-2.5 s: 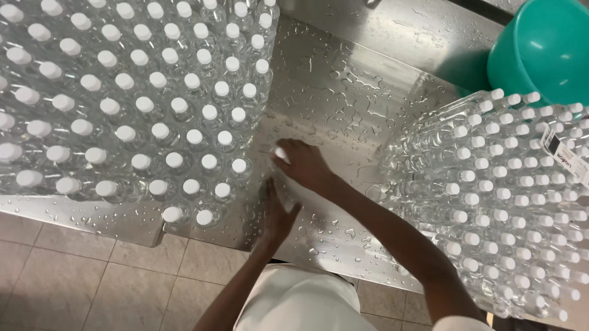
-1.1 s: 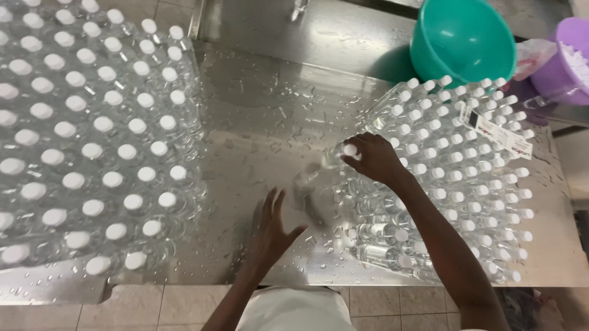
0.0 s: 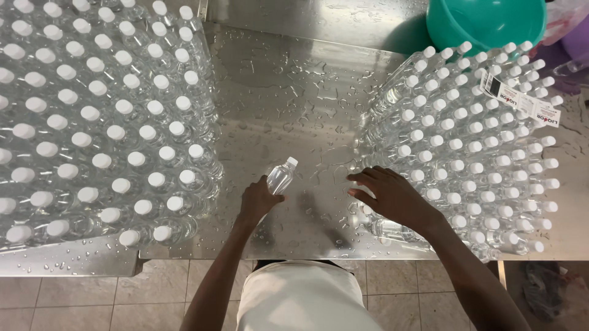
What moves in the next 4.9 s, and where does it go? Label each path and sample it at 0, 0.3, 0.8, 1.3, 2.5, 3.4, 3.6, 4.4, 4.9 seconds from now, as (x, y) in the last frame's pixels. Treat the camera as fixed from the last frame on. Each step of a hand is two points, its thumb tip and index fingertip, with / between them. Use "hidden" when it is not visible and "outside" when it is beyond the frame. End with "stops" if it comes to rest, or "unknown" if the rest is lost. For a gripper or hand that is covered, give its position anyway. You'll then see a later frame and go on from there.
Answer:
clear bottle with white cap: (277, 182) (282, 183) (300, 204) (303, 201) (307, 223) (263, 164) (234, 146) (209, 136) (209, 136)
left hand: (284, 196)/(266, 181) (290, 199)/(274, 180) (300, 225)/(299, 194) (308, 219)/(304, 189) (309, 249)/(329, 211) (279, 179)/(247, 153) (272, 200)/(240, 174) (283, 200)/(268, 175) (329, 214)/(318, 181)
right hand: (351, 192)/(350, 182) (338, 183)/(336, 171) (330, 200)/(330, 189) (336, 198)/(332, 179) (341, 220)/(344, 198) (256, 147)/(263, 141) (219, 133)/(226, 124) (342, 165)/(348, 149) (377, 163)/(385, 153)

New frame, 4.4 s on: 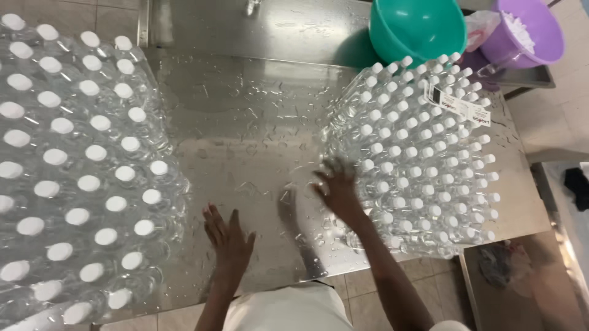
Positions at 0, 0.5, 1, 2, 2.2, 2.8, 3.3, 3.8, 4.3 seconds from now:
clear bottle with white cap: hidden (338, 179) (281, 214) (257, 220) (266, 229) (277, 250) (284, 236) (289, 235) (290, 274)
left hand: (255, 227)/(237, 204) (304, 232)/(289, 199) (295, 237)/(280, 206) (264, 240)/(250, 218) (276, 255)/(266, 223) (285, 272)/(290, 236) (287, 260)/(288, 225) (288, 258)/(287, 224) (282, 302)/(294, 276)
right hand: (311, 181)/(314, 164) (344, 174)/(350, 163) (310, 207)/(307, 187) (301, 220)/(298, 210) (298, 221)/(291, 204) (311, 240)/(314, 223) (315, 229)/(313, 203) (308, 213)/(329, 229) (324, 268)/(334, 248)

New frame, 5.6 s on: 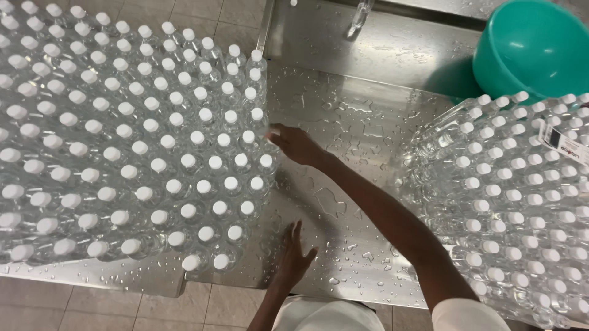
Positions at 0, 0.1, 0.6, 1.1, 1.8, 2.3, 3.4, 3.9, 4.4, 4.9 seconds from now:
clear bottle with white cap: hidden hidden hidden hidden (438, 282) (383, 282) (342, 275) (347, 281) (355, 291) (332, 220)
left hand: (317, 249)/(300, 220) (316, 248)/(300, 221) (339, 265)/(335, 239) (312, 266)/(297, 239) outside/(415, 298) (399, 295)/(376, 260) (341, 302)/(347, 262) (351, 305)/(362, 267) (342, 311)/(364, 298) (340, 230)/(337, 201)
right hand: (269, 136)/(267, 134) (289, 133)/(274, 139) (385, 219)/(367, 224) (363, 262)/(358, 253) (432, 287)/(450, 272) (410, 297)/(407, 274) (369, 272)/(379, 273) (383, 293)/(384, 264) (387, 294)/(391, 270) (359, 197)/(373, 208)

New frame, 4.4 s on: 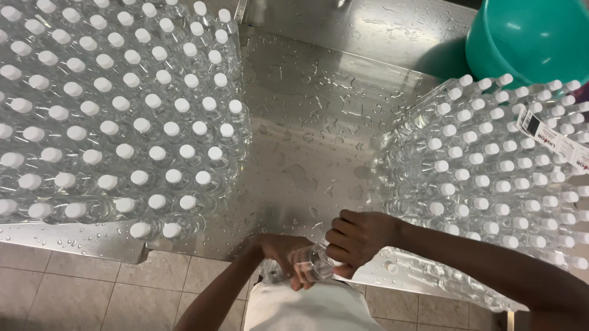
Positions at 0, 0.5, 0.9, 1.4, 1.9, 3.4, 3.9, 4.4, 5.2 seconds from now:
clear bottle with white cap: (306, 265) (300, 196) (277, 130) (249, 99) stops
clear bottle with white cap: hidden hidden hidden hidden (423, 147) (323, 232) (317, 266) (312, 219) (312, 207)
left hand: (292, 283)/(318, 273) (309, 207)/(307, 177) (296, 168)/(268, 137) (292, 223)/(279, 197) (300, 215)/(292, 191) (318, 249)/(325, 215) (310, 286)/(329, 259) (311, 223)/(314, 201) (311, 229)/(314, 203)
right hand: (332, 268)/(341, 245) (328, 175)/(341, 186) (278, 117)/(285, 110) (239, 100)/(247, 83) (423, 149)/(433, 137) (356, 218)/(370, 240) (346, 279)/(354, 248) (348, 196)/(353, 214) (333, 201)/(343, 200)

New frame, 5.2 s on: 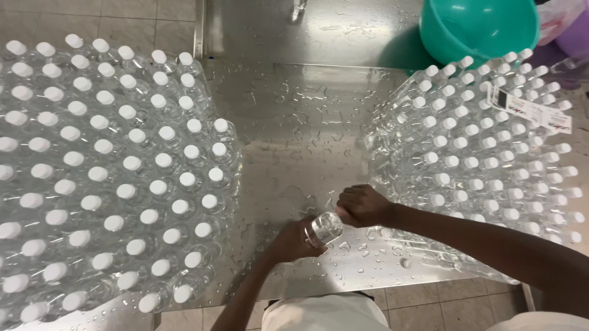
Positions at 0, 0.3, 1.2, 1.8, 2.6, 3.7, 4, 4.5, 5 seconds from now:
clear bottle with white cap: (321, 231) (311, 225) (328, 227) (316, 218) (215, 115) (221, 115) stops
clear bottle with white cap: hidden hidden hidden hidden hidden (351, 173) (323, 234) (318, 253) (330, 253)
left hand: (325, 251)/(321, 223) (315, 238)/(311, 211) (325, 249)/(327, 218) (326, 229)/(312, 204) (315, 250)/(296, 226) (360, 226)/(324, 182) (337, 251)/(321, 214) (327, 270)/(327, 228) (336, 276)/(332, 237)
right hand: (338, 217)/(347, 212) (342, 206)/(352, 214) (350, 234)/(350, 213) (341, 186)/(351, 193) (207, 110)/(210, 100) (363, 167)/(364, 155) (346, 240)/(340, 217) (349, 233)/(370, 253) (350, 229)/(369, 254)

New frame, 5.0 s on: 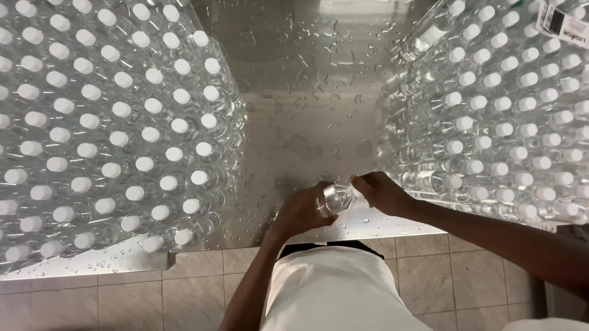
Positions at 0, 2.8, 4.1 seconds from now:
clear bottle with white cap: (329, 200) (247, 51) hidden
left hand: (335, 223)/(334, 186) (270, 225)/(274, 229) (434, 218)/(400, 190)
right hand: (351, 177)/(370, 203) (242, 41)/(242, 24) (461, 256)/(452, 250)

